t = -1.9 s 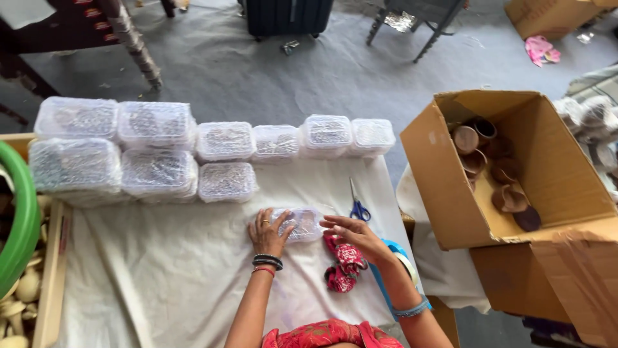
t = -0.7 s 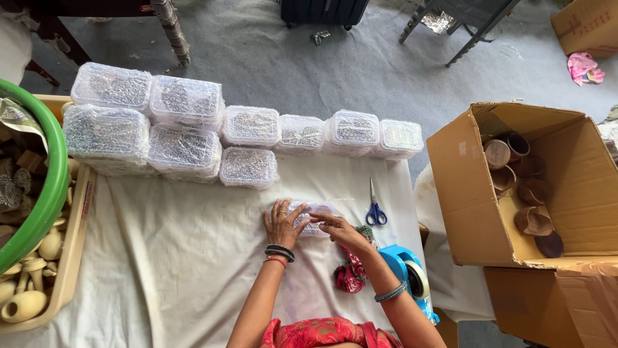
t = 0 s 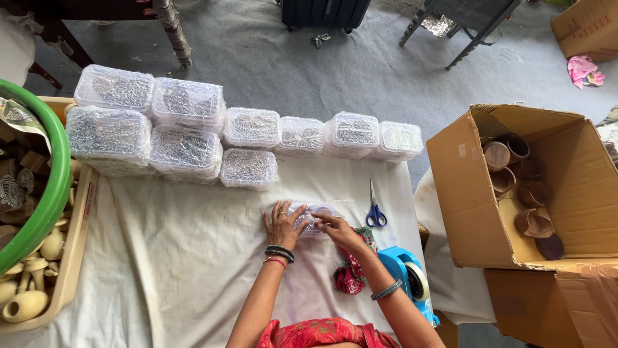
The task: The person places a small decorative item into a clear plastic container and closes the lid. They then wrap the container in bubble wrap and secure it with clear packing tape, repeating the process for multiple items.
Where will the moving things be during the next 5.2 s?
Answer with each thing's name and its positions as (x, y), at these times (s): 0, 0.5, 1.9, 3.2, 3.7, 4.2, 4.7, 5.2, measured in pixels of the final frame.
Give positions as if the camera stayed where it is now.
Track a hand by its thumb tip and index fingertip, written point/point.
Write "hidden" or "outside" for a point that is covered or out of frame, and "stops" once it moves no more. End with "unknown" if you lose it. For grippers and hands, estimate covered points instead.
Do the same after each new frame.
left hand: (309, 224)/(305, 206) (309, 223)/(305, 206) (308, 224)/(304, 206) (311, 220)/(309, 215) (309, 223)/(306, 221) (307, 223)/(304, 223) (310, 222)/(308, 222) (319, 228)/(317, 220)

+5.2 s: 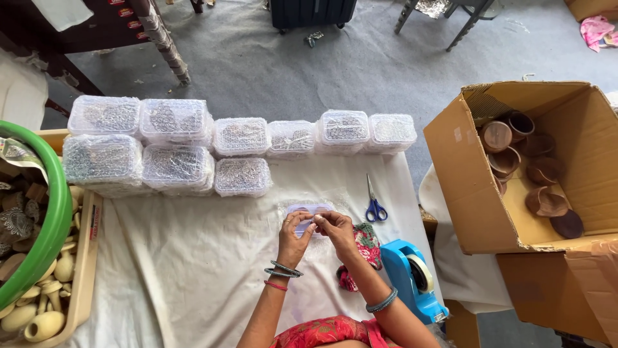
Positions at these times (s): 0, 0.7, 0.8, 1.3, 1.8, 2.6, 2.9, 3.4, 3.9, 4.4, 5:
strip of clear tape: (313, 219) (318, 225) (320, 225) (321, 223) (323, 221) (343, 234) (393, 221) (423, 232) hidden hidden hidden
left hand: (314, 226)/(312, 218) (317, 229)/(314, 229) (319, 229)/(316, 227) (322, 229)/(321, 227) (324, 229)/(320, 229) (343, 236)/(341, 234) (320, 230)/(321, 229) (297, 243)/(299, 242) stops
right hand: (318, 217)/(316, 218) (323, 225)/(324, 221) (324, 224)/(325, 219) (324, 222)/(325, 218) (325, 220)/(324, 218) (347, 236)/(346, 231) (393, 222)/(393, 221) (423, 233)/(422, 231) (437, 271)/(432, 265) (435, 291)/(434, 293) (441, 272)/(441, 271)

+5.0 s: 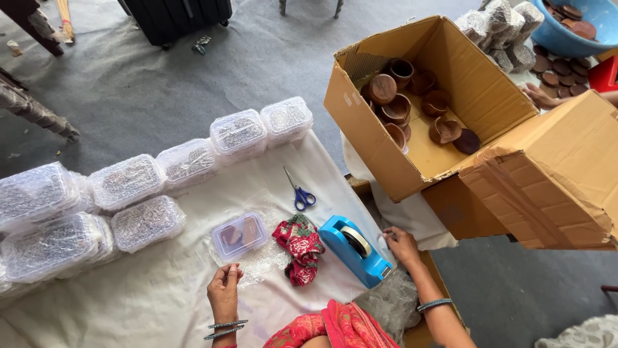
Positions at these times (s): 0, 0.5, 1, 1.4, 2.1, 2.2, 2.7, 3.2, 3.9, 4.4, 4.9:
bubble wrap sheet: (246, 250) (246, 250) (248, 255) (246, 238) (243, 238) (244, 237) (238, 233) (238, 237) (248, 238) (254, 236) (251, 234)
left hand: (233, 266)/(237, 263) (213, 277)/(214, 273) (243, 277)/(238, 269) (228, 245)/(223, 247) (260, 264)/(251, 246) (259, 261)/(251, 244) (262, 262)/(253, 240) (253, 256)/(254, 239) (253, 251)/(238, 225) stops
right hand: (383, 234)/(383, 232) (319, 232)/(320, 228) (274, 276)/(260, 254) (258, 232)/(263, 228) (261, 216)/(264, 211) (259, 210)/(261, 198) (238, 213)/(231, 199) (247, 226)/(243, 224) (249, 239)/(244, 225) (276, 223)/(271, 204) (268, 227)/(264, 223)

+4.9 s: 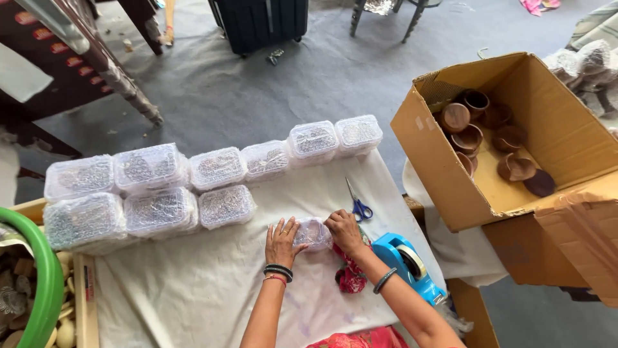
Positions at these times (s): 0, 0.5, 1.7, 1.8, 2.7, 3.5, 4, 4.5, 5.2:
strip of clear tape: hidden hidden (438, 281) (441, 282) (445, 301) (436, 297) (336, 246) (314, 232) (313, 234)
right hand: (328, 230)/(324, 225) (344, 251)/(341, 240) (433, 281)/(434, 280) (435, 280)/(436, 280) (449, 304)/(450, 313) (434, 299)/(442, 301) (351, 255)/(341, 240) (322, 234)/(315, 227) (317, 240)/(311, 231)

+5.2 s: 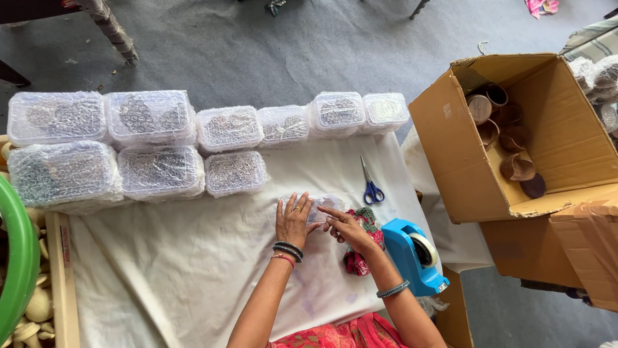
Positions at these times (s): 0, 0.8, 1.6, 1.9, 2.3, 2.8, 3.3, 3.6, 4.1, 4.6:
strip of clear tape: (322, 214) (321, 207) (317, 202) (321, 202) (319, 203) (315, 200) (316, 197) (318, 196) (319, 203) (318, 204)
right hand: (327, 220)/(319, 209) (324, 212)/(318, 204) (316, 199)/(322, 203) (323, 198)/(324, 202) (318, 199)/(321, 204) (315, 199)/(317, 198) (315, 195)/(322, 192) (319, 193)/(323, 190) (330, 212)/(318, 201) (330, 214)/(318, 203)

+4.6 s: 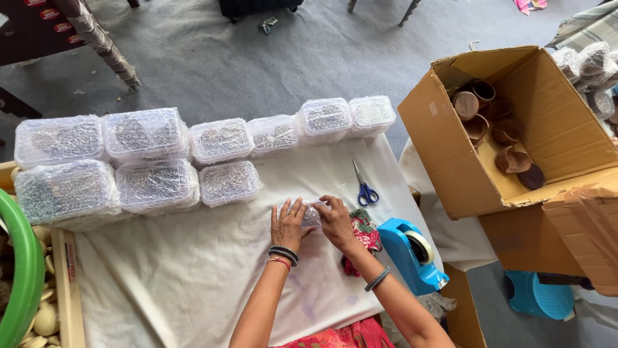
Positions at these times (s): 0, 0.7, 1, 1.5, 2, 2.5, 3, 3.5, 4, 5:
strip of clear tape: (311, 206) (316, 214) (317, 213) (316, 210) (312, 213) (314, 219) hidden hidden hidden hidden
left hand: (314, 229)/(304, 203) (315, 229)/(304, 204) (315, 229)/(304, 203) (314, 230)/(304, 205) (314, 229)/(304, 203) (312, 226)/(304, 204) (315, 228)/(307, 202) (314, 231)/(304, 202) (311, 210)/(331, 190) (313, 223)/(326, 208)
right hand: (323, 215)/(311, 205) (317, 220)/(315, 212) (316, 215)/(317, 213) (318, 208)/(319, 206) (314, 216)/(315, 214) (317, 231)/(312, 221) (325, 213)/(315, 196) (342, 203)/(337, 179) (335, 213)/(333, 207) (344, 210)/(349, 196)

